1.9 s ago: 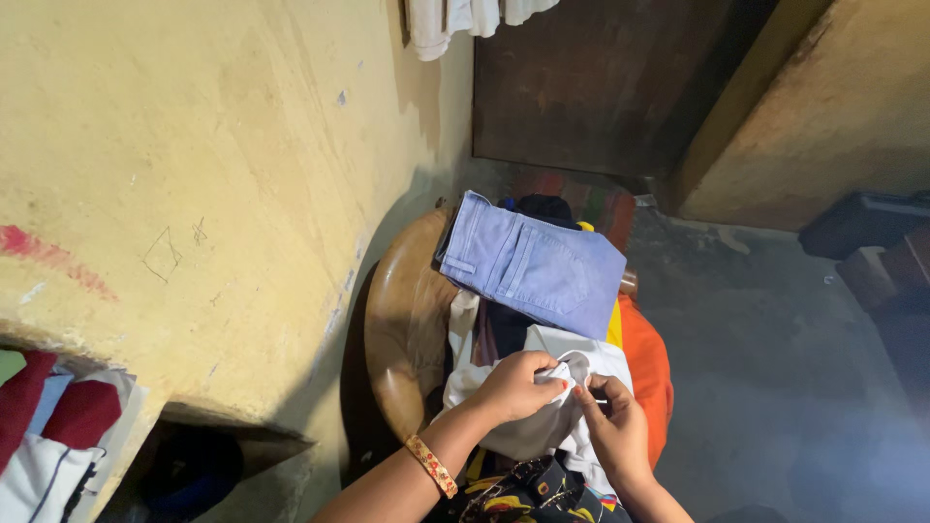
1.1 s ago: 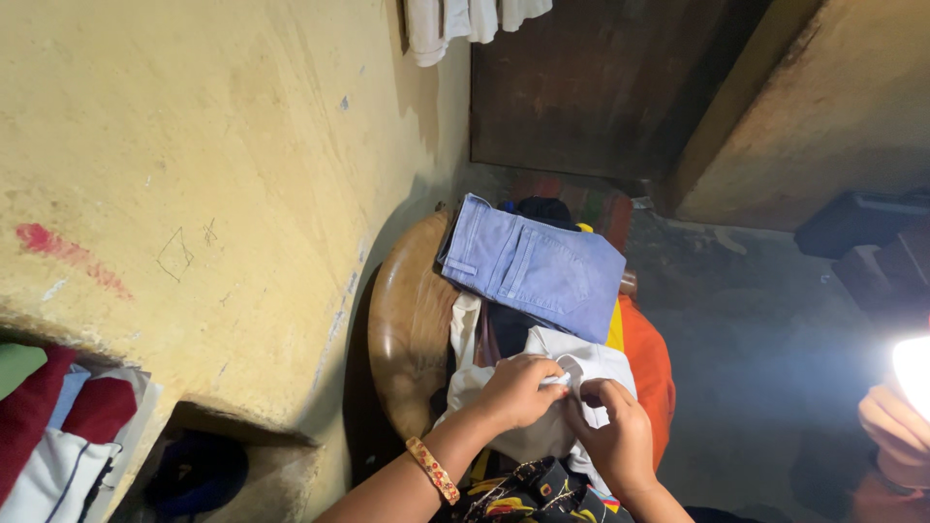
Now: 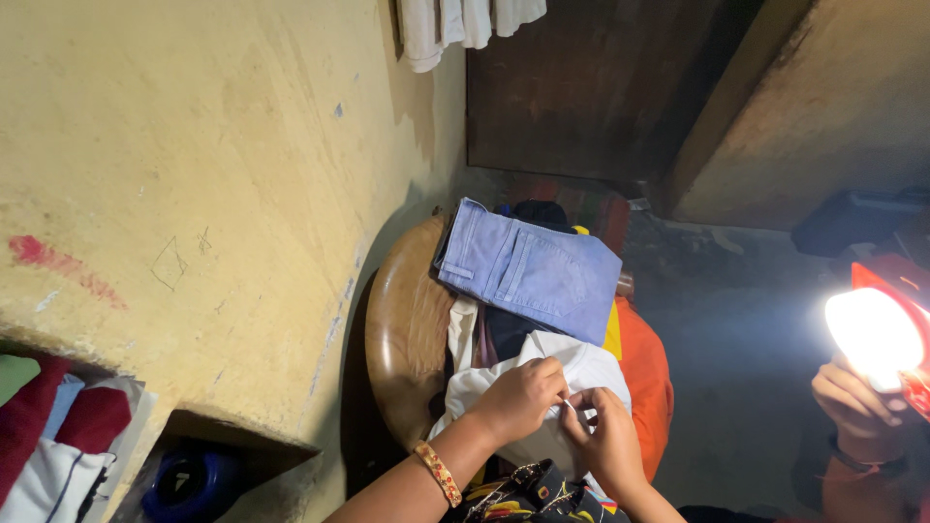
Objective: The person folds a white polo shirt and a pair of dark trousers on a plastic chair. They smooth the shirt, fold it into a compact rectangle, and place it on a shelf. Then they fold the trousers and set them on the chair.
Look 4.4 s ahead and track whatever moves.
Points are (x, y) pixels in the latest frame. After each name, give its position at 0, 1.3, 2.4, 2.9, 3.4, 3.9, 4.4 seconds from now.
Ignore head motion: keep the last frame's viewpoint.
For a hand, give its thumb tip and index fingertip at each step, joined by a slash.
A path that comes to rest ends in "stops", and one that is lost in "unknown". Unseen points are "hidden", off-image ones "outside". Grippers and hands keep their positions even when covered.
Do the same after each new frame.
white polo shirt: (549, 413) (555, 419) (550, 427) (570, 380) (560, 406) stops
right hand: (564, 412)/(574, 407) (576, 416)/(587, 408) (578, 423)/(582, 414) (583, 418)/(590, 412) (580, 413)/(572, 396) (573, 416)/(571, 398) (575, 403)/(576, 398)

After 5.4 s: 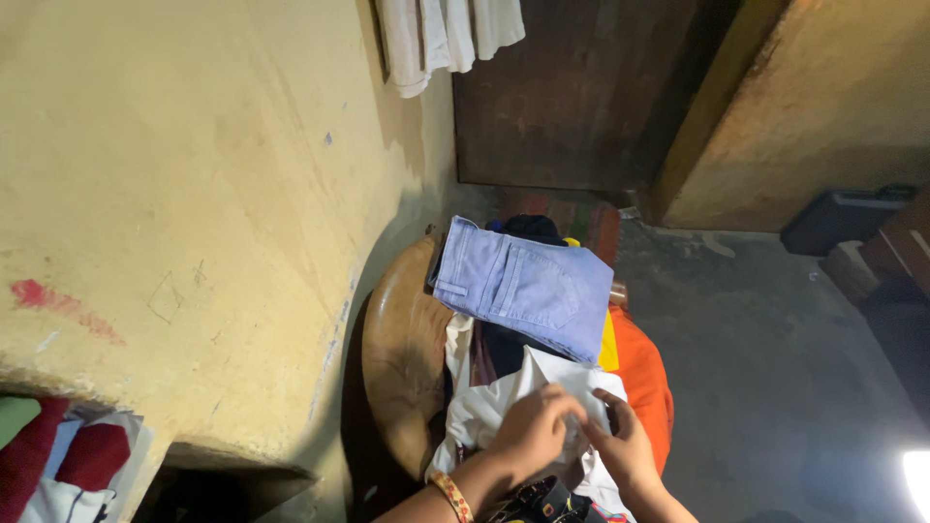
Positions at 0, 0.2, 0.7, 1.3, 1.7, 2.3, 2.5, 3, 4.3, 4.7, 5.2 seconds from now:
white polo shirt: (559, 389) (561, 434) (557, 444) (565, 451) (563, 435) (562, 429) (565, 429) (563, 443) (570, 442) (568, 453) (568, 437)
left hand: (553, 426)/(574, 421) (549, 395)/(573, 371) (597, 392)/(588, 381) (617, 418)/(604, 407) (595, 371)/(578, 373) (569, 346)/(552, 350) (569, 350)/(558, 348) (578, 396)/(557, 370) (552, 386)/(558, 390) (565, 398)/(567, 378) (529, 384)/(534, 390)
right hand: (582, 418)/(594, 391) (585, 415)/(593, 382) (579, 433)/(614, 391) (623, 440)/(631, 429) (620, 419)/(602, 415) (637, 426)/(626, 415) (616, 430)/(620, 425) (635, 404)/(617, 412) (640, 426)/(648, 424) (585, 402)/(578, 402) (625, 384)/(616, 405)

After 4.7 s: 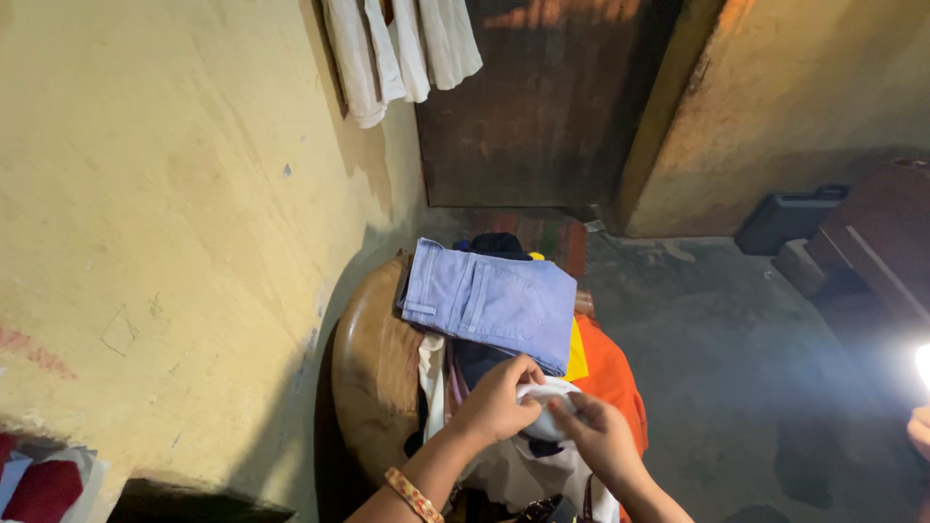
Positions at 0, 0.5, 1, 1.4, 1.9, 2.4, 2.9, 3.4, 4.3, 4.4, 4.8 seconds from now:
white polo shirt: (541, 453) (542, 438) (549, 435) (553, 415) (551, 409) (553, 365) (536, 290) (551, 264) (617, 198) (624, 202) (714, 177)
left hand: (535, 400)/(536, 380) (501, 390)/(507, 396) (494, 409)/(494, 408) (483, 358)/(494, 348) (527, 382)/(526, 360) (531, 302)/(519, 290) (500, 69)/(489, 77) (420, 41)/(403, 56) (452, 4)/(431, 7) (461, 20)/(453, 13) (562, 53)/(576, 34)
right hand: (554, 402)/(548, 403) (592, 382)/(586, 404) (633, 360)/(614, 375) (651, 342)/(634, 352) (617, 295)/(596, 315) (675, 248)/(646, 265) (611, 286)/(602, 280) (677, 210)/(692, 187) outside outside (887, 83)/(871, 89)

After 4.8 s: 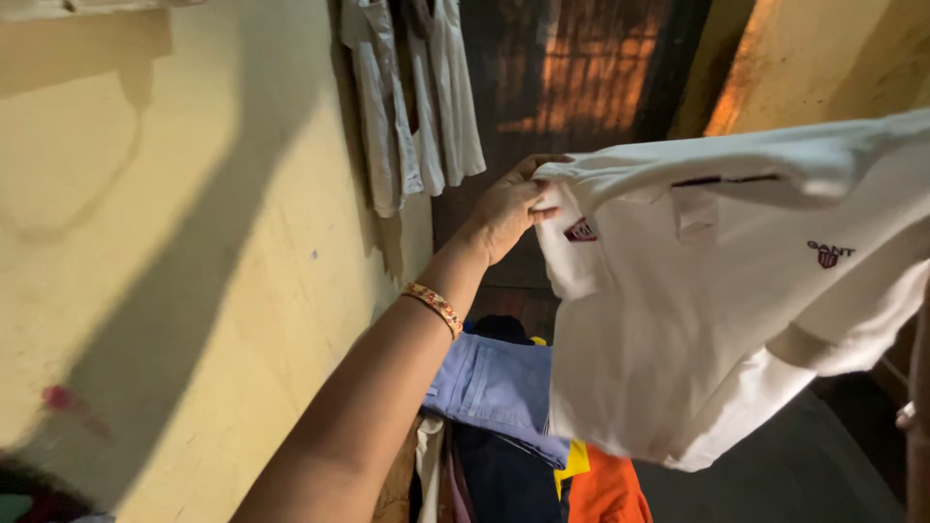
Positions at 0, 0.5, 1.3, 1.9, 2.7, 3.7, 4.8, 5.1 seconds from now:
white polo shirt: (690, 291) (566, 426) (549, 383) (670, 348) (526, 421) (498, 443) (476, 429) (489, 431)
left hand: (553, 182)/(565, 168) (537, 297)/(533, 304) (512, 319)/(520, 317) (577, 163)/(592, 167) (432, 270)/(442, 262) (389, 508)/(405, 483) (528, 505)/(534, 503) outside/(529, 511)
right hand: (822, 222)/(811, 225) (582, 387)/(568, 371) (581, 451)/(590, 417) (814, 471)/(810, 465) (463, 473)/(468, 474) (567, 510)/(575, 499) (563, 470)/(543, 482) (560, 429)/(543, 435)

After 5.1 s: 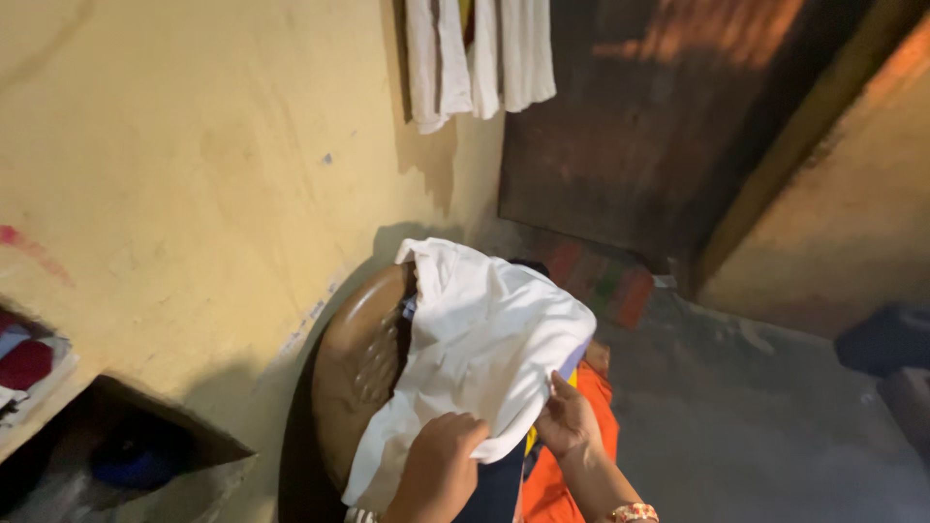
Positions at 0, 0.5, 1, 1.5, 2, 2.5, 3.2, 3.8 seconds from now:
white polo shirt: (477, 356) (470, 329) (500, 374) (493, 389) (495, 385) (504, 380) (496, 391) (482, 369)
left hand: (469, 448)/(480, 434) (369, 420)/(382, 397) (490, 489)/(495, 486) (522, 499)/(515, 483) (481, 454)/(463, 435) (471, 453)/(457, 436) (459, 458)/(450, 434) (383, 461)/(359, 448)
right hand: (556, 375)/(538, 375) (599, 308)/(584, 303) (663, 324)/(652, 312) (599, 393)/(612, 388) (642, 392)/(634, 394) (670, 371)/(656, 365) (645, 358)/(644, 351) (505, 303)/(499, 292)

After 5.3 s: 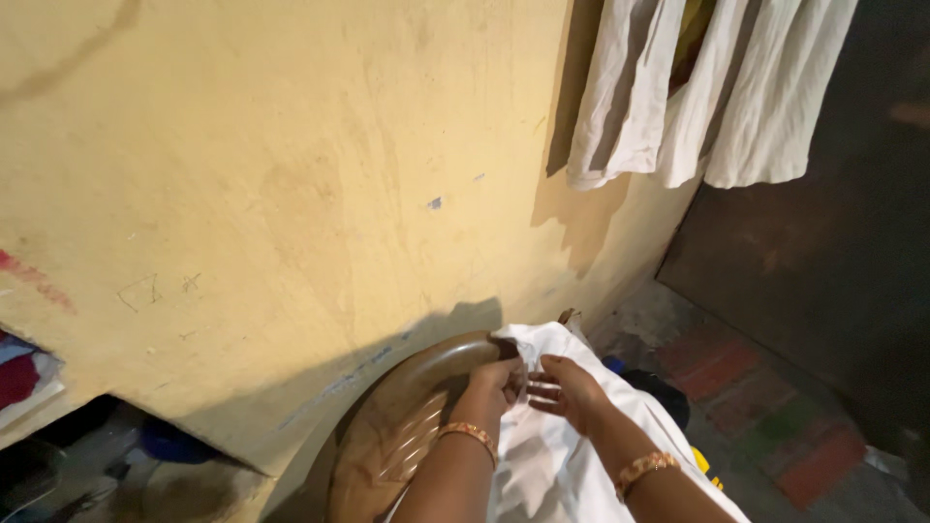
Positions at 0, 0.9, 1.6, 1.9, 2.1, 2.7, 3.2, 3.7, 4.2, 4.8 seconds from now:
white polo shirt: (574, 458) (574, 484) outside outside outside outside (629, 475) (605, 501) outside outside
left hand: (525, 361)/(524, 365) (511, 462)/(504, 438) outside outside outside (570, 445)/(556, 428) (572, 456)/(558, 434) (547, 481)/(528, 466) outside outside
right hand: (545, 358)/(540, 359) (622, 393)/(609, 390) (732, 495)/(730, 490) (702, 522)/outside outside (648, 418)/(664, 408) (631, 370)/(627, 366) (602, 440)/(618, 401) outside outside

